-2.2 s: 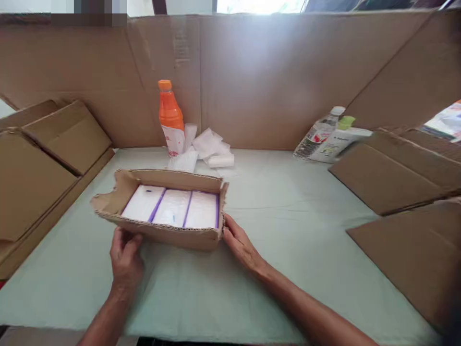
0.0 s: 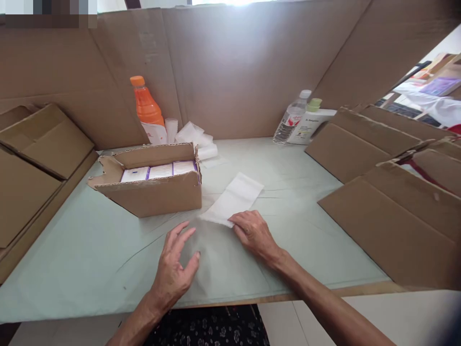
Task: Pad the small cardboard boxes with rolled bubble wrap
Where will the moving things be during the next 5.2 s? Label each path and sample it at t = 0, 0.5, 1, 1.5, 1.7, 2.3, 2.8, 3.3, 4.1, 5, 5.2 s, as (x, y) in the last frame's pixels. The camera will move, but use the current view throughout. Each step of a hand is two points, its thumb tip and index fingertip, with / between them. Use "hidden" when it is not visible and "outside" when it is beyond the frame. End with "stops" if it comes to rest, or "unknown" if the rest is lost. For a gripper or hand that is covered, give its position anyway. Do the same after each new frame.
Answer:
bubble wrap sheet: (233, 201) (204, 226) (205, 222) (201, 223) (198, 224) (176, 231) (179, 233) (177, 233) (182, 234) (140, 171) (153, 160)
left hand: (192, 249)/(196, 230) (164, 249)/(179, 247) (165, 250)/(180, 230) (158, 254)/(164, 239) (168, 251)/(173, 241) (167, 234)/(164, 216) (156, 226)/(158, 208) (155, 223)/(159, 215) (155, 237)/(155, 234) (80, 201)/(96, 194) (116, 168)/(123, 173)
right hand: (234, 224)/(225, 223) (214, 245)/(208, 234) (239, 223)/(234, 214) (257, 216)/(254, 210) (247, 214)/(248, 213) (180, 250)/(178, 233) (196, 229)/(191, 222) (194, 228)/(191, 222) (203, 225)/(203, 204) (183, 175)/(171, 175) (184, 155)/(176, 161)

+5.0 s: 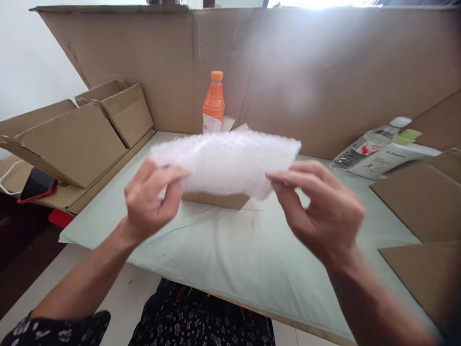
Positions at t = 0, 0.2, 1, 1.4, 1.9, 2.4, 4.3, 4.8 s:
small cardboard box of tissue packs: (215, 197) (215, 197) (215, 197) (219, 172) (232, 183) (164, 154) (150, 126) (150, 126)
bubble wrap sheet: (227, 163) (222, 155) (220, 163) (218, 161) (227, 179) (159, 146) hidden (154, 113)
small cardboard box of snack bags: (429, 284) (429, 284) (429, 284) (429, 284) (429, 284) hidden outside (277, 199)
left hand: (177, 176)/(187, 173) (194, 154)/(196, 159) (206, 142)/(199, 147) (183, 183)/(172, 159) (196, 204)/(180, 181) (163, 190)/(144, 173) (214, 208)/(214, 197) (203, 215)/(212, 194)
right hand: (274, 180)/(259, 176) (255, 158)/(243, 162) (232, 149)/(237, 168) (250, 194)/(258, 173) (258, 201)/(259, 197) (174, 179)/(185, 159) outside (266, 206)/(259, 206)

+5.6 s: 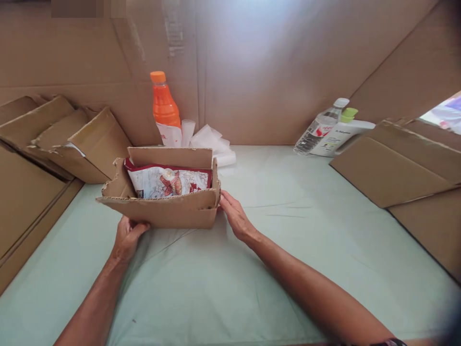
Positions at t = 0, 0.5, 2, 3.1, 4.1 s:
small cardboard box of snack bags: (167, 190) (167, 192) (178, 201) stops
rolled bubble wrap strip: (225, 159) (222, 156) (262, 277) (262, 280) (267, 294)
left hand: (149, 223)/(144, 214) (147, 223)/(144, 215) (237, 293)/(239, 275) outside/(250, 334) (228, 340)/outside
right hand: (219, 194)/(208, 191) (224, 161)/(220, 157) (301, 251)/(291, 243) (251, 277)/(241, 273) (263, 250)/(255, 246)

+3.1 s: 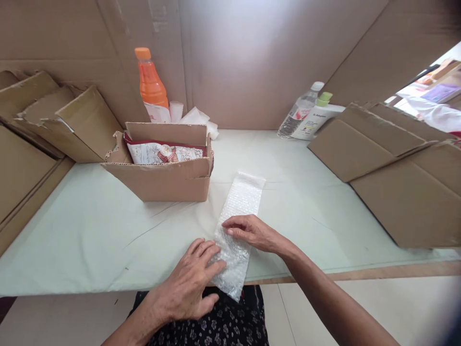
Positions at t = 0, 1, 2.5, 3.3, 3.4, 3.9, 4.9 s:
rolled bubble wrap strip: (237, 231) (240, 240) (249, 212) (247, 217) (248, 218) (248, 215) (245, 221)
left hand: (210, 289)/(225, 269) (208, 275)/(221, 277) (228, 225)/(235, 207) (225, 240)/(235, 229) (225, 239)/(234, 225) (229, 244)/(237, 234) (224, 238)/(234, 232)
right hand: (228, 229)/(221, 229) (239, 208)/(234, 208) (256, 231)/(260, 219) (253, 247)/(247, 237) (255, 249)/(251, 241) (247, 247)/(243, 240) (250, 244)/(246, 234)

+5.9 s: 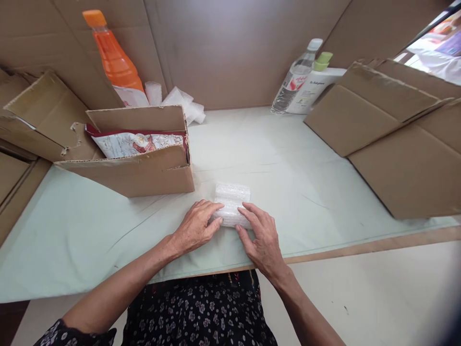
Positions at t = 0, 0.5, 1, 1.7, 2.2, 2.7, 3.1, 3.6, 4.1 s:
rolled bubble wrap strip: (232, 206) (232, 206) (229, 206) (231, 209) (210, 217) (210, 226) (197, 221) (181, 209) (154, 76)
left hand: (220, 218)/(225, 208) (220, 219)/(225, 210) (219, 211)/(222, 204) (211, 220)/(201, 200) (216, 225)/(212, 206) (215, 227)/(213, 212) (206, 223)/(200, 203) (180, 236)/(165, 197) (111, 177)/(116, 169)
right hand: (240, 224)/(236, 209) (237, 223)/(230, 213) (233, 219)/(228, 209) (239, 214)/(237, 207) (223, 232)/(220, 222) (227, 221)/(224, 221) (213, 224)/(207, 223) (195, 217)/(186, 210) (173, 99)/(177, 96)

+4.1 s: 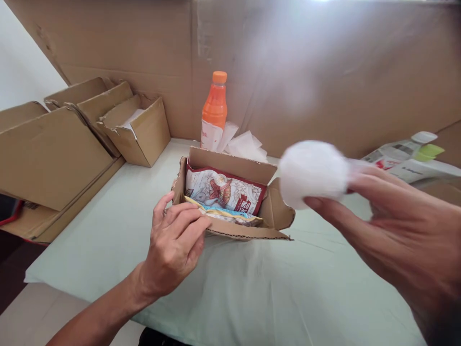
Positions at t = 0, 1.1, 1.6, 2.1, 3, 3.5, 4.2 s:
small cardboard box of snack bags: (229, 199) (223, 194) (279, 223) (256, 223) (165, 193) (100, 184) (90, 180)
rolled bubble wrap strip: (313, 174) (211, 197) (254, 223) (230, 226) (162, 200) (102, 184) (84, 170)
left hand: (198, 223)/(210, 220) (184, 209)/(179, 187) (223, 242)/(212, 209) (200, 248)/(189, 215) (159, 267)/(136, 236) (120, 239)/(86, 222) (128, 240)/(109, 225)
right hand: (312, 191)/(307, 182) (266, 223)/(257, 205) (301, 266)/(302, 248) unknown

